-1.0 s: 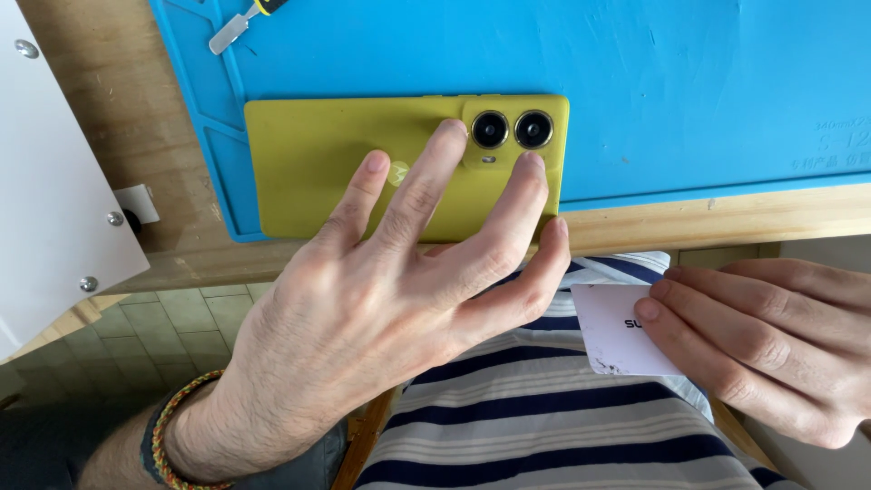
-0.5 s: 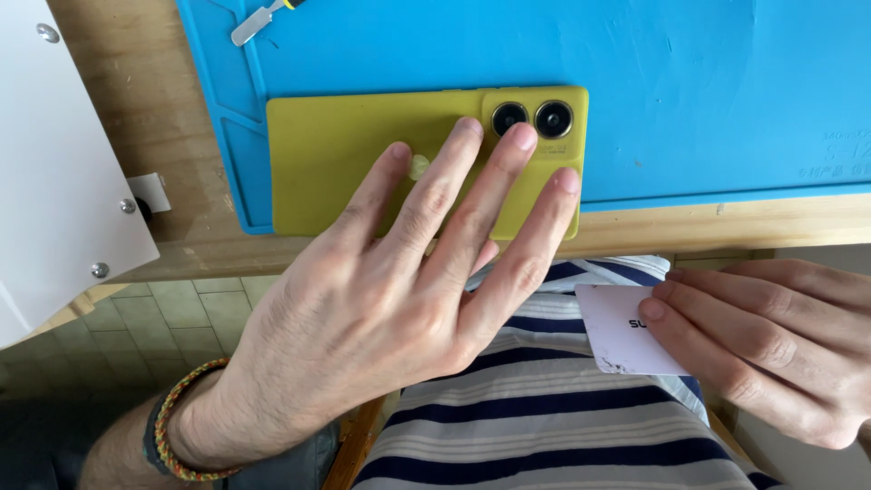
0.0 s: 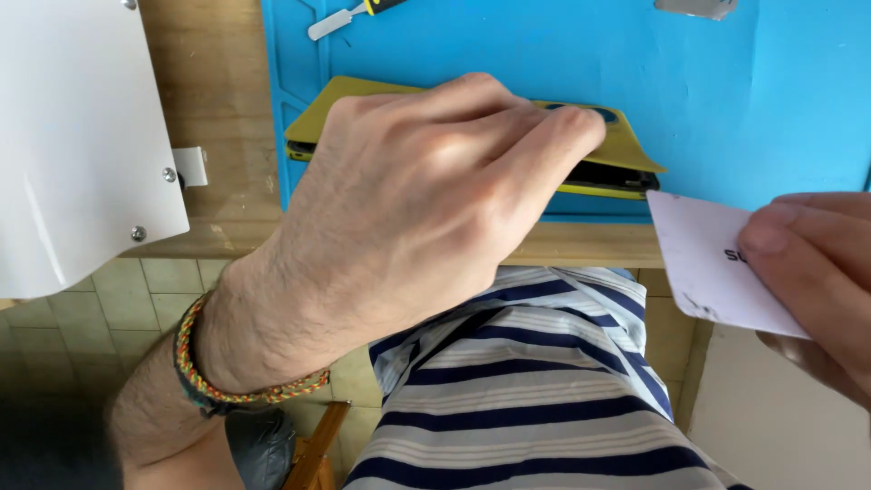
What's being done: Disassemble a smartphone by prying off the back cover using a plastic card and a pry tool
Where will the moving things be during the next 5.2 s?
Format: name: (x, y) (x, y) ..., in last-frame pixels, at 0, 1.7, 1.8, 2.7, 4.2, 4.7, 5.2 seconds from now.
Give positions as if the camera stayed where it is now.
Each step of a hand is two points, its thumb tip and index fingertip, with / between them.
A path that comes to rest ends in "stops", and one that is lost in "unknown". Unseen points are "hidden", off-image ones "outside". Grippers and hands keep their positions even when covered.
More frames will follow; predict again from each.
yellow-green smartphone: (474, 143) (450, 142) (469, 132) (485, 128) (477, 138) (472, 144) (459, 147)
white plastic card: (749, 265) (842, 159) (835, 162) (776, 192) (748, 210) (664, 173) (630, 166)
left hand: (542, 126)/(569, 129) (500, 102)/(532, 152) (480, 87)/(530, 148) (526, 80)/(564, 129) (555, 130)/(460, 152) (442, 93)/(463, 149) (467, 94)/(467, 154)
right hand: (757, 310)/(760, 224) (843, 189)/(845, 203) unknown

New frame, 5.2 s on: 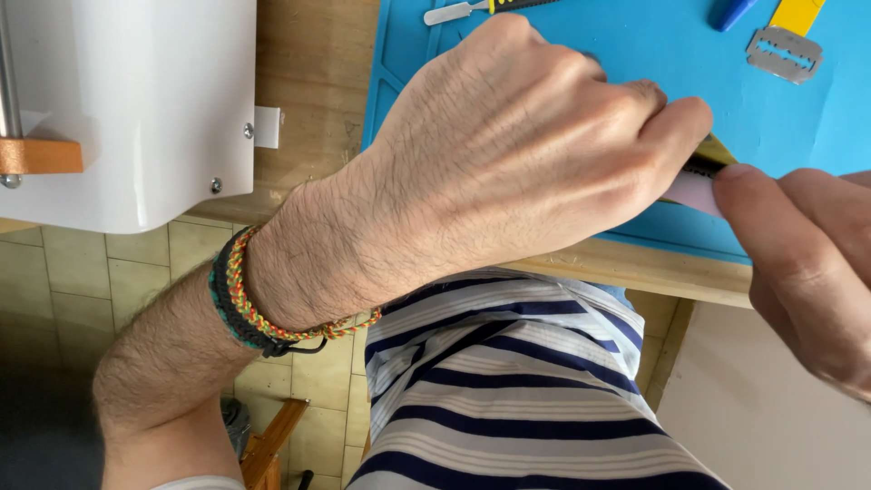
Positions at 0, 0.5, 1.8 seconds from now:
yellow-green smartphone: (582, 147) (587, 149) (612, 147)
white plastic card: (708, 195) (715, 193) (850, 164)
left hand: (601, 98)/(594, 154) (575, 99)/(595, 152) (592, 89)/(731, 98)
right hand: (777, 222)/(727, 176) (774, 242)/(740, 189) (845, 209)/(812, 164)

